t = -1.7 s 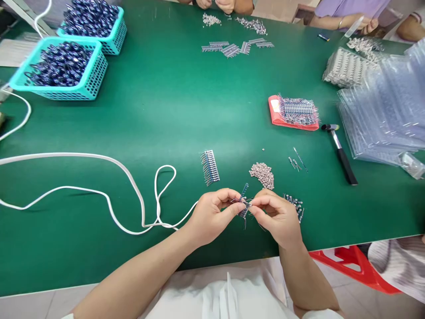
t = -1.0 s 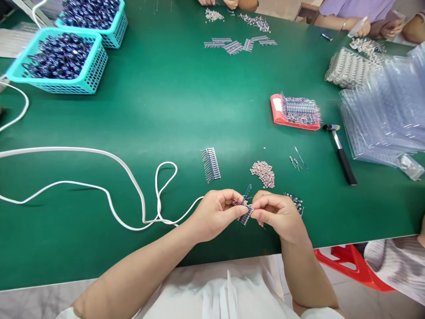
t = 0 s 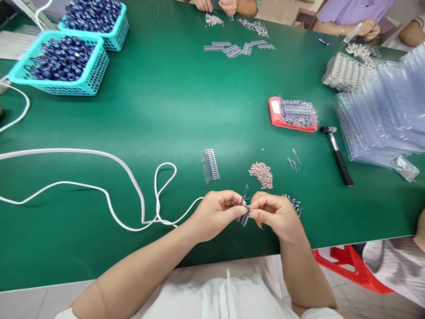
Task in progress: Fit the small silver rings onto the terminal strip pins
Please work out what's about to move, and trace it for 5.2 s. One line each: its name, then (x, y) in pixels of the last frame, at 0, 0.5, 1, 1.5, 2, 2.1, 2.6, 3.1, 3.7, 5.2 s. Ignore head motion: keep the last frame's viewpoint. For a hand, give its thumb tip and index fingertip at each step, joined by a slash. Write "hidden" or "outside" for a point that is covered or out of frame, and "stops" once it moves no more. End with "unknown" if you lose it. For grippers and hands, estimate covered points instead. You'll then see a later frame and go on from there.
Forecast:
blue terminal strip with metal pins: (244, 206) (247, 204) (247, 212) (242, 198) (247, 204) (248, 204) (248, 210) (249, 213) (247, 212) (246, 200)
left hand: (248, 210)/(244, 211) (247, 209)/(245, 208) (250, 215)/(245, 202) (246, 203)/(239, 199) (248, 211)/(246, 208) (249, 211)/(246, 207) (246, 211)/(247, 215) (245, 214)/(249, 220) (246, 211)/(247, 218) (246, 205)/(244, 205)
right hand: (250, 214)/(251, 213) (253, 208)/(251, 211) (252, 209)/(253, 212) (253, 201)/(247, 198) (256, 211)/(252, 209) (256, 212)/(252, 210) (255, 216)/(253, 212) (252, 221)/(253, 216) (251, 217)/(250, 213) (253, 204)/(251, 204)

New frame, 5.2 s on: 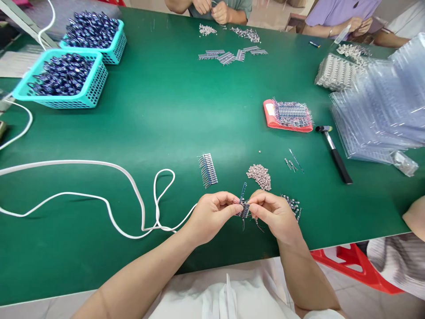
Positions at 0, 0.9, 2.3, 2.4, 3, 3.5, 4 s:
blue terminal strip with metal pins: (244, 203) (237, 191) (244, 204) (244, 204) (244, 204) (242, 202) (241, 202)
left hand: (243, 207)/(242, 208) (235, 198)/(234, 201) (243, 211)/(243, 214) (243, 211)/(243, 213) stops
right hand: (250, 206)/(249, 207) (263, 190)/(257, 189) (255, 200)/(254, 204) (254, 200)/(253, 203) (254, 201)/(253, 198) stops

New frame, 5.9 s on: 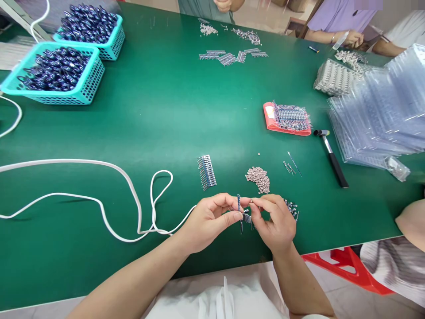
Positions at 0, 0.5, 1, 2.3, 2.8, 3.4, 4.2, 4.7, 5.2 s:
blue terminal strip with metal pins: (239, 206) (239, 205) (239, 202) (242, 206) (247, 212) (248, 216) (239, 212) stops
left hand: (243, 213)/(241, 214) (243, 213)/(240, 214) (244, 211)/(239, 212) (244, 213)/(243, 215) (243, 220)/(248, 221) (242, 222)/(249, 223) (242, 218)/(244, 219) stops

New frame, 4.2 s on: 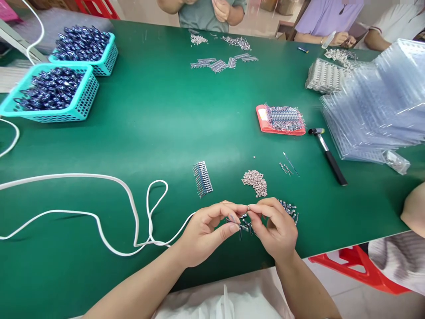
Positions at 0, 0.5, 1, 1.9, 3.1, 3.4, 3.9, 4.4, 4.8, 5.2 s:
blue terminal strip with metal pins: (234, 219) (236, 219) (237, 218) (238, 219) (237, 207) (237, 209) (238, 212) (239, 217) (239, 219) (239, 222)
left hand: (237, 225)/(239, 225) (236, 225)/(240, 225) (236, 224)/(239, 225) (235, 222)/(239, 223) (236, 214)/(235, 216) (235, 214)/(234, 217) (235, 217)/(236, 222) (236, 222)/(236, 228) stops
right hand: (253, 214)/(250, 209) (251, 213)/(249, 210) (251, 213)/(248, 209) (250, 214)/(246, 212) (249, 215)/(247, 214) (248, 216)/(246, 216) (246, 222)/(244, 220) (244, 229)/(243, 225) stops

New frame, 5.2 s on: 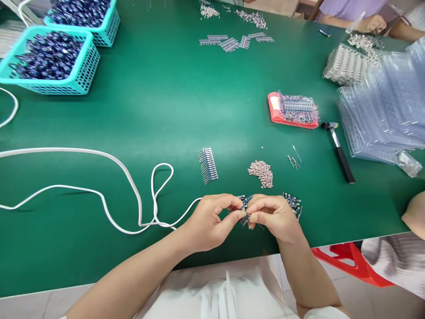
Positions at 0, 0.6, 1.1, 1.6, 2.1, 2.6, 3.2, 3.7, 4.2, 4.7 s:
blue terminal strip with metal pins: (246, 211) (246, 198) (251, 214) (242, 190) (242, 191) (246, 211) (245, 209) (242, 206) (240, 202) (245, 209)
left hand: (242, 211)/(243, 219) (246, 208)/(245, 202) (247, 220)/(245, 224) (239, 200)/(237, 203) (240, 200)/(238, 203) (246, 217)/(249, 218) (248, 217)/(249, 219) (248, 215)/(246, 216) (247, 213)/(245, 213) (248, 216)/(248, 217)
right hand: (249, 218)/(248, 215) (253, 204)/(250, 203) (255, 218)/(252, 218) (260, 207)/(253, 207) (266, 187)/(263, 190) (259, 203)/(257, 202) (260, 203)/(260, 199) stops

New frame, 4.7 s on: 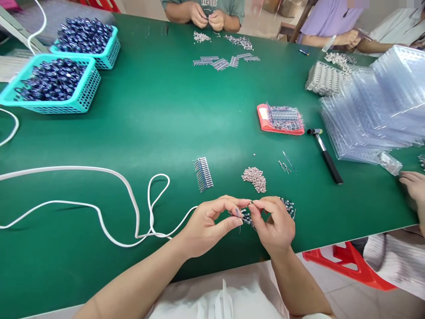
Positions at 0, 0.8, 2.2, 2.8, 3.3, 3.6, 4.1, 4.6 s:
blue terminal strip with metal pins: (239, 213) (243, 224) (247, 233) (237, 212) (239, 212) (238, 211) (239, 212) (238, 209)
left hand: (241, 219)/(241, 220) (241, 224)/(247, 225) (240, 224)/(249, 227) (238, 219)/(238, 219) (238, 218)/(239, 219) (238, 216)/(239, 217) stops

